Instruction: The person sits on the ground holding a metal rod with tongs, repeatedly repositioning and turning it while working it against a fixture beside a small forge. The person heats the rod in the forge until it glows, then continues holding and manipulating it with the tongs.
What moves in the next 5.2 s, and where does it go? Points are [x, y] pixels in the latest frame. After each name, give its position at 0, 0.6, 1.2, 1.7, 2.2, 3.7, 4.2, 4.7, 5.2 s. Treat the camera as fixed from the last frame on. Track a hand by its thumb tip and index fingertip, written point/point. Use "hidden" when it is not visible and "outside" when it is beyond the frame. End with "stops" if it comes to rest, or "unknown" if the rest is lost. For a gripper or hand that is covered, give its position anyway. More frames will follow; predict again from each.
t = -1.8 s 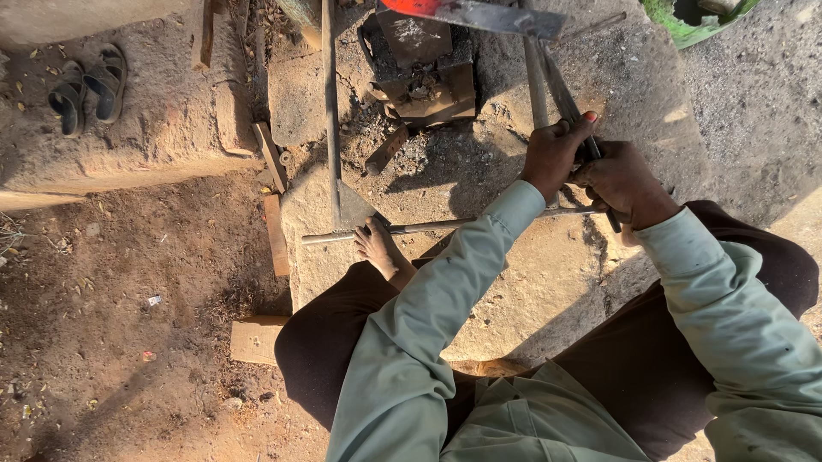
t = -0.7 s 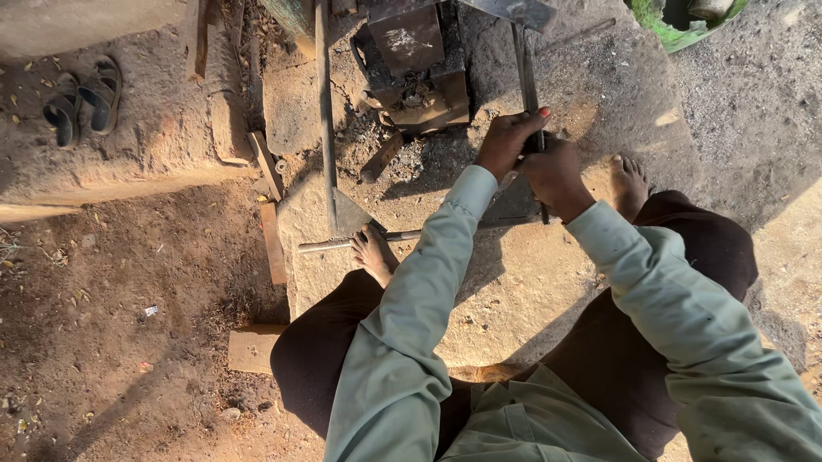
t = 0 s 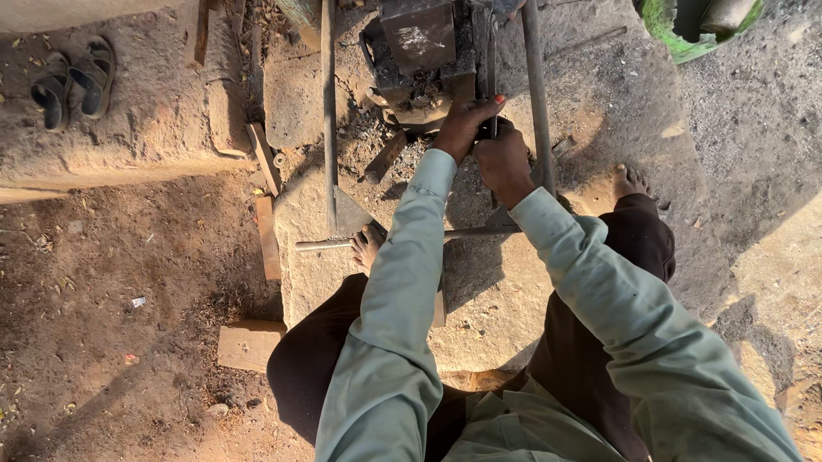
long metal tongs: [492, 92] [497, 94] [527, 111] [550, 121] [589, 135] [540, 128] [515, 124] [501, 123] [541, 129]
flat curved metal blade: [496, 4] [501, 5] outside outside [498, 17] [461, 10] [462, 15] [449, 19] [466, 19]
left hand: [502, 97]/[504, 106] [510, 95]/[505, 113] [537, 113]/[537, 132] [565, 124]/[564, 138] [606, 136]/[597, 158] [553, 125]/[551, 142] [528, 122]/[530, 134] [513, 122]/[517, 133] [555, 128]/[550, 150]
right hand: [477, 144]/[474, 135] [485, 143]/[486, 129] [502, 160]/[504, 148] [534, 173]/[537, 169] [577, 188]/[584, 191] [527, 177]/[531, 171] [500, 174]/[506, 167] [487, 168]/[493, 159] [526, 181]/[532, 174]

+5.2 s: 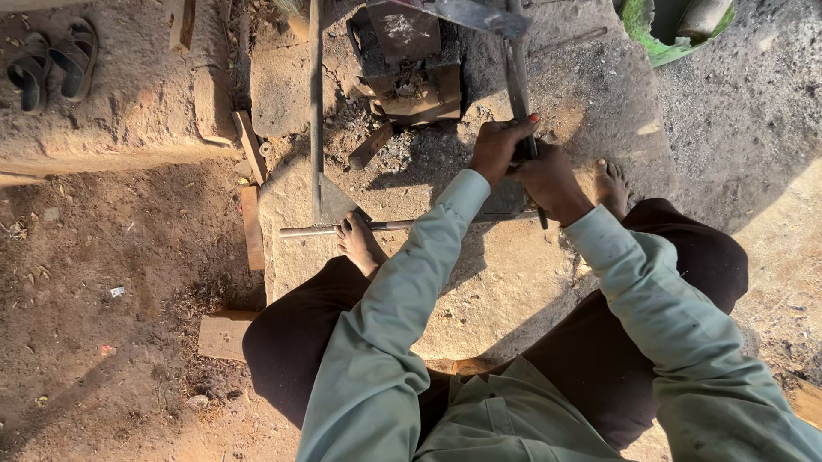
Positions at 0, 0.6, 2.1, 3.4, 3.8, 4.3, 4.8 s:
long metal tongs: [523, 121] [546, 122] [589, 151] [550, 126] [574, 143] [525, 121] [522, 118]
flat curved metal blade: [452, 10] [458, 13] [502, 33] [500, 10] [497, 26] stops
left hand: [536, 119]/[531, 141] [560, 123]/[553, 148] [609, 157]/[593, 186] [566, 126]/[557, 148] [594, 146]/[579, 172] [541, 120]/[531, 144] [535, 116]/[527, 140]
right hand: [508, 171]/[513, 165] [536, 175]/[540, 171] [580, 209]/[581, 207] [528, 177]/[534, 172] [562, 198]/[567, 195] [512, 170]/[514, 166] [508, 167]/[510, 162]

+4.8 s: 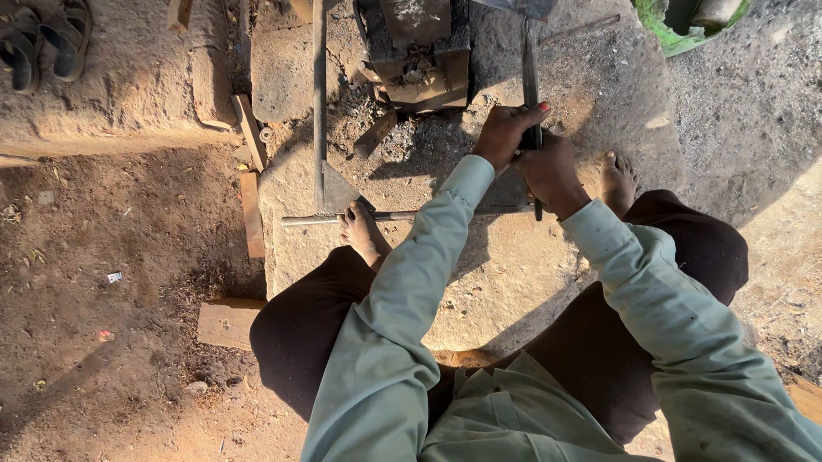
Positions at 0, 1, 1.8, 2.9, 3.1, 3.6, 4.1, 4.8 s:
long metal tongs: [532, 108] [557, 117] [567, 134] [425, 164] [430, 130] [431, 109] [430, 100] [425, 94]
flat curved metal blade: [507, 4] [474, 0] [464, 18] [386, 24] outside outside outside outside
left hand: [546, 106]/[537, 131] [574, 114]/[564, 143] [583, 137]/[571, 164] [448, 143]/[445, 174] [462, 104]/[448, 131] [464, 91]/[440, 108] [449, 93]/[441, 105] [444, 81]/[437, 96]
right hand: [515, 158]/[517, 153] [546, 169]/[548, 170] [558, 190]/[559, 184] [456, 225]/[457, 221] [453, 186]/[455, 189] [450, 170]/[456, 165] [454, 162]/[461, 158] [446, 152]/[457, 147]

